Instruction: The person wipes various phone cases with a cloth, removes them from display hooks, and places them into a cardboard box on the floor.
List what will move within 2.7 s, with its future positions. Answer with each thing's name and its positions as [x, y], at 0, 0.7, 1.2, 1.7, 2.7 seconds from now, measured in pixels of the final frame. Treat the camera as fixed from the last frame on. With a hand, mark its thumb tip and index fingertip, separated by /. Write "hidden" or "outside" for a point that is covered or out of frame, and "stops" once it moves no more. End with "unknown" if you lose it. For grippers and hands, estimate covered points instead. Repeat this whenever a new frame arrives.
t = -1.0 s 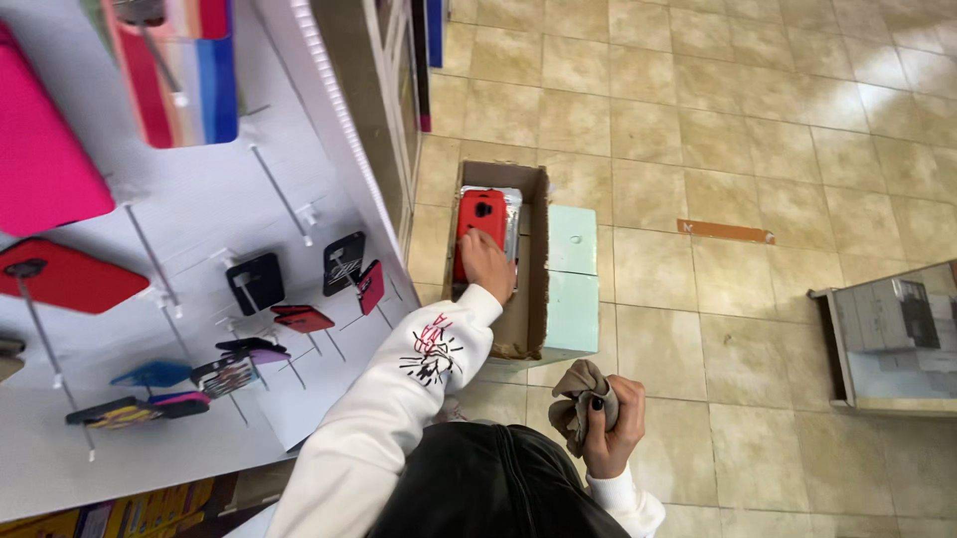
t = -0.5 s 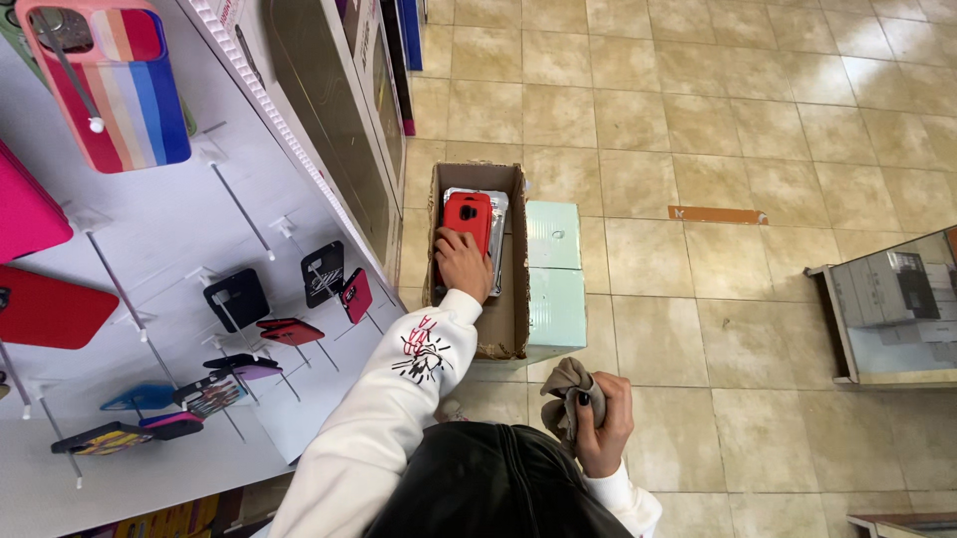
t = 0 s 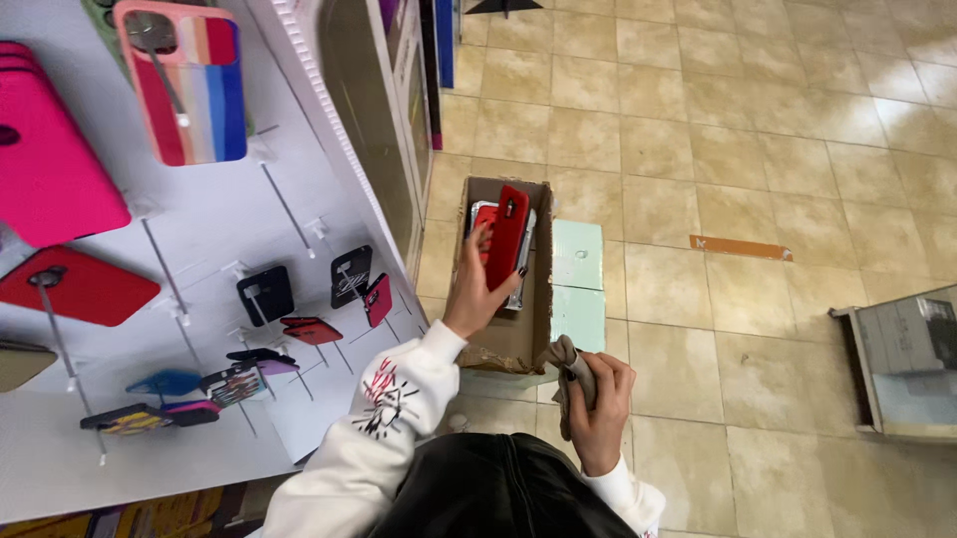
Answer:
red phone case with black inside: [505, 239] [386, 339] [257, 381] [261, 393] [192, 419]
grey-brown cloth: [570, 377] [392, 310] [289, 458] [355, 395] [259, 447]
left hand: [521, 272]/[489, 225] [339, 344]/[376, 314] [220, 409]/[279, 359] [235, 381]/[262, 365] [167, 439]/[177, 411]
right hand: [577, 377]/[583, 358] [407, 305]/[392, 286] [310, 447]/[277, 457] [361, 386]/[353, 369] [274, 459]/[255, 457]

